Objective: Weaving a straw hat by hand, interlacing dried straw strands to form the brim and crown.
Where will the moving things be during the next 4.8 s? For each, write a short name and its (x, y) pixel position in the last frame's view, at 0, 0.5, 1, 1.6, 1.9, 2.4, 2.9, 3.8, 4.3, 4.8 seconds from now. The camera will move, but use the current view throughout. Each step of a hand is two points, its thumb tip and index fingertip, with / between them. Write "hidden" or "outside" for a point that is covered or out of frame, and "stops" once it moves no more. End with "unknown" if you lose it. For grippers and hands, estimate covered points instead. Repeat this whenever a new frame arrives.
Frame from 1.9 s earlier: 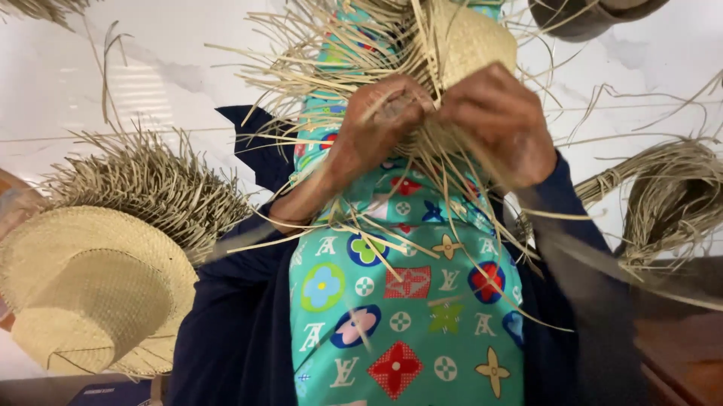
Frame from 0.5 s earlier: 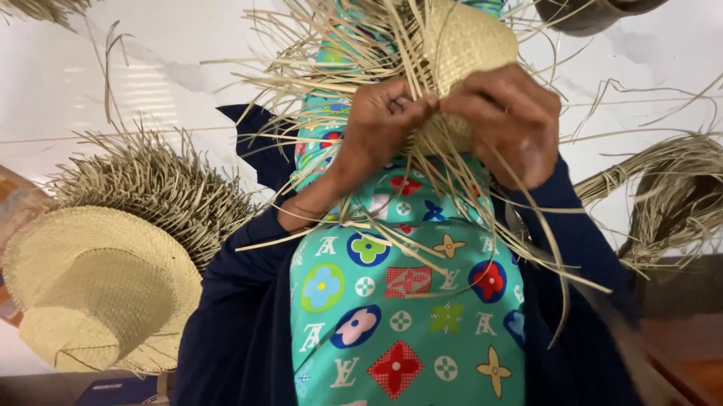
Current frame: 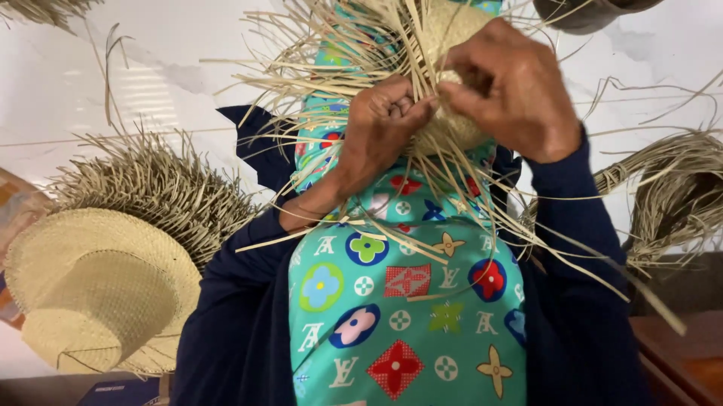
partly woven straw hat: (441, 56) (436, 55) (432, 52) (443, 67) (446, 62) (443, 52) (455, 53) outside outside outside
left hand: (432, 105)/(401, 125) (428, 102)/(404, 121) (432, 105)/(422, 121) (428, 100)/(397, 123) (433, 103)/(410, 116) (432, 102)/(411, 118) (444, 77)/(444, 46) (438, 19)/outside (428, 36)/(406, 3) (439, 32)/(423, 4)
right hand: (447, 85)/(448, 68) (459, 77)/(444, 75) (444, 73)/(440, 68) (486, 198)/(449, 196) (487, 89)/(461, 85) (468, 90)/(445, 80) (518, 65)/(509, 21) (457, 18)/outside (489, 1)/outside outside

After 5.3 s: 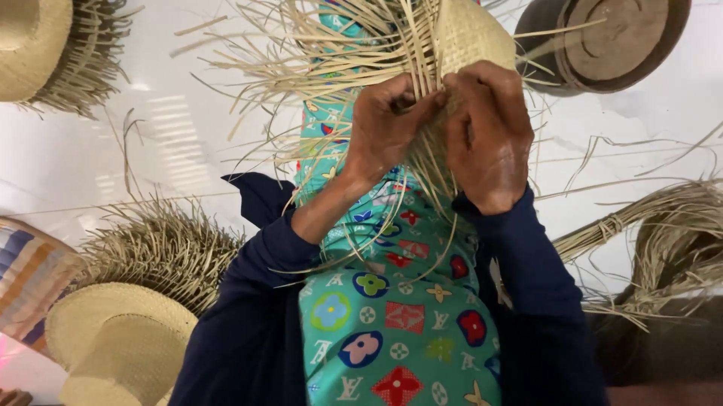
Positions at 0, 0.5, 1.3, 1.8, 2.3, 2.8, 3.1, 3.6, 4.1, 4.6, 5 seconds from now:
partly woven straw hat: (455, 54) (455, 50) (462, 83) (457, 86) (454, 81) (460, 65) (457, 67) (461, 65) (466, 73) (462, 64) (464, 75)
left hand: (440, 100)/(426, 114) (442, 104)/(434, 99) (433, 115)/(436, 117) (401, 123)/(408, 119) (394, 128)/(403, 134) (410, 133)/(413, 134) (417, 126)/(422, 123) (424, 133)/(425, 127) (432, 123)/(432, 128) (430, 128)/(435, 121) (440, 120)/(433, 136)
right hand: (463, 111)/(450, 78) (449, 95)/(458, 94) (365, 185)/(367, 179) (360, 181)/(361, 176) (406, 176)/(391, 158) (430, 125)/(431, 124) (428, 128)/(429, 115) (436, 112)/(439, 102) (441, 127)/(433, 130) (443, 114)/(444, 104) (440, 129)/(441, 131)

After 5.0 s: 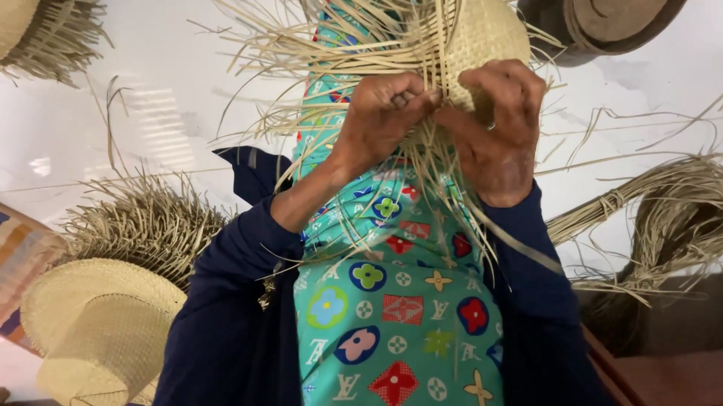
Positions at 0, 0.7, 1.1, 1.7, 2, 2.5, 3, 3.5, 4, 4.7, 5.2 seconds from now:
partly woven straw hat: (461, 51) (458, 50) (456, 52) (455, 55) (456, 51) (458, 61) (463, 73) (463, 79) (465, 77) (457, 47) (455, 51)
left hand: (435, 100)/(427, 117) (428, 102)/(433, 109) (434, 98)/(434, 111) (437, 100)/(431, 119) (439, 108)/(419, 118) (435, 111)/(433, 124) (434, 113)/(423, 126) (437, 111)/(417, 130) (424, 119)/(428, 120) (404, 119)/(423, 98) (411, 115)/(417, 114)
right hand: (435, 110)/(436, 112) (443, 107)/(441, 109) (433, 108)/(437, 111) (439, 112)/(440, 116) (441, 100)/(445, 102) (456, 119)/(463, 135) (370, 190)/(370, 165) (337, 268)/(339, 265) (332, 228)/(330, 228) (420, 114)/(419, 90) (421, 124)/(416, 121)

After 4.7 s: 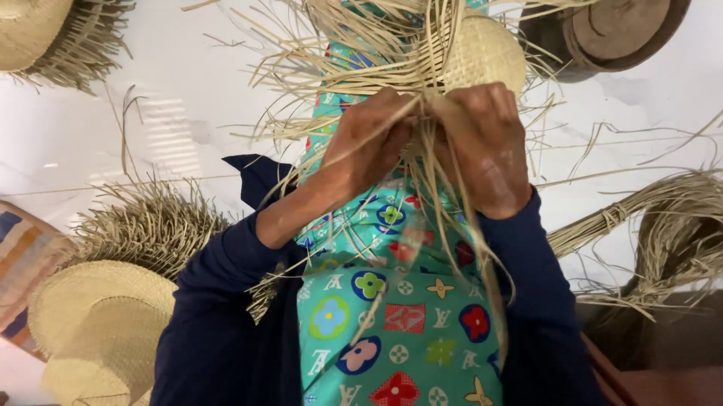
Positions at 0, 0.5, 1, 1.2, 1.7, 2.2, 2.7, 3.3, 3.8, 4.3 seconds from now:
left hand: (409, 131)/(427, 110) (416, 127)/(422, 126) (428, 132)/(418, 132) (428, 121)/(434, 118) (434, 115)/(439, 118) (432, 106)/(439, 112) (436, 105)/(437, 113) (436, 116)/(436, 108) (436, 102)/(427, 116) (440, 106)/(425, 111)
right hand: (425, 126)/(424, 104) (425, 136)/(421, 133) (438, 111)/(439, 104) (442, 114)/(448, 99) (448, 105)/(453, 107) (430, 113)/(435, 107) (426, 122)/(429, 112) (445, 103)/(451, 91) (449, 103)/(448, 108) (440, 96)/(448, 86)

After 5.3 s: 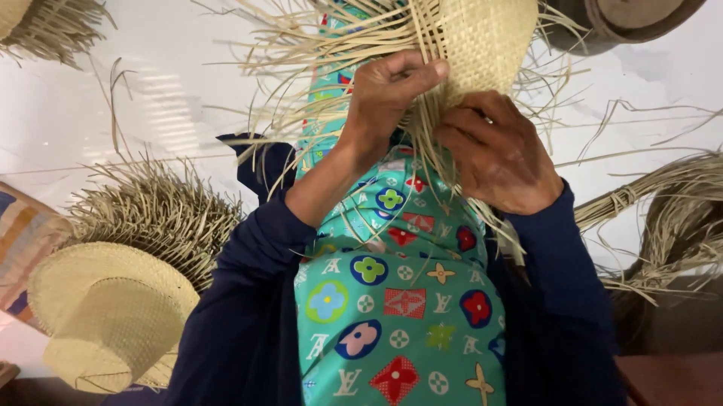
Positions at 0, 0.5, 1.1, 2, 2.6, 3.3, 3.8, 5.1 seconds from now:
partly woven straw hat: (463, 45) (463, 40) (454, 26) (459, 59) (456, 66) (464, 47) (468, 38) (475, 39)
left hand: (439, 73)/(442, 77) (445, 79)/(447, 79) (439, 91)/(429, 77) (410, 93)/(409, 91) (404, 113)/(401, 116) (425, 111)/(424, 117) (433, 108)/(430, 110) (441, 118)/(432, 121)
right hand: (452, 151)/(436, 132) (454, 100)/(449, 84) (446, 79)/(442, 70) (360, 142)/(357, 138) (359, 162)/(347, 144) (452, 116)/(442, 106) (439, 80)/(445, 90) (448, 84)/(453, 87)

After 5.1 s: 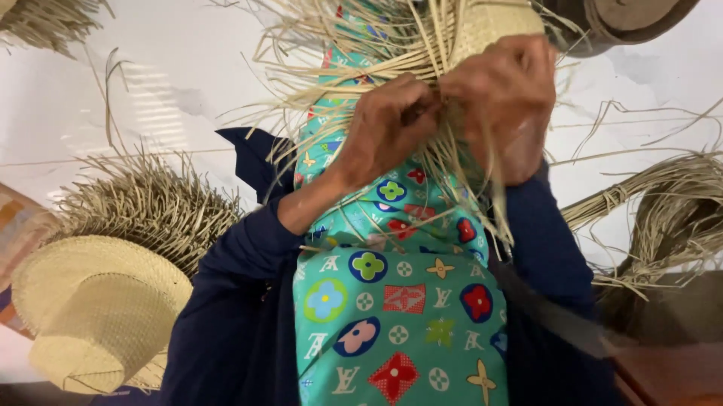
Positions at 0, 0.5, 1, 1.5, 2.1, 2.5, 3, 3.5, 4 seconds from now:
left hand: (435, 115)/(426, 118) (438, 103)/(441, 105) (439, 113)/(437, 107) (435, 102)/(434, 113) (439, 110)/(435, 97) (445, 95)/(424, 119) (437, 101)/(429, 98) (436, 103)/(431, 93) (438, 108)/(438, 96)
right hand: (442, 81)/(447, 84) (441, 104)/(451, 102) (456, 70)/(470, 86) (445, 118)/(446, 113) (436, 112)/(439, 83) (488, 179)/(465, 125) (461, 111)/(456, 75) (442, 90)/(436, 83) (462, 78)/(449, 83)

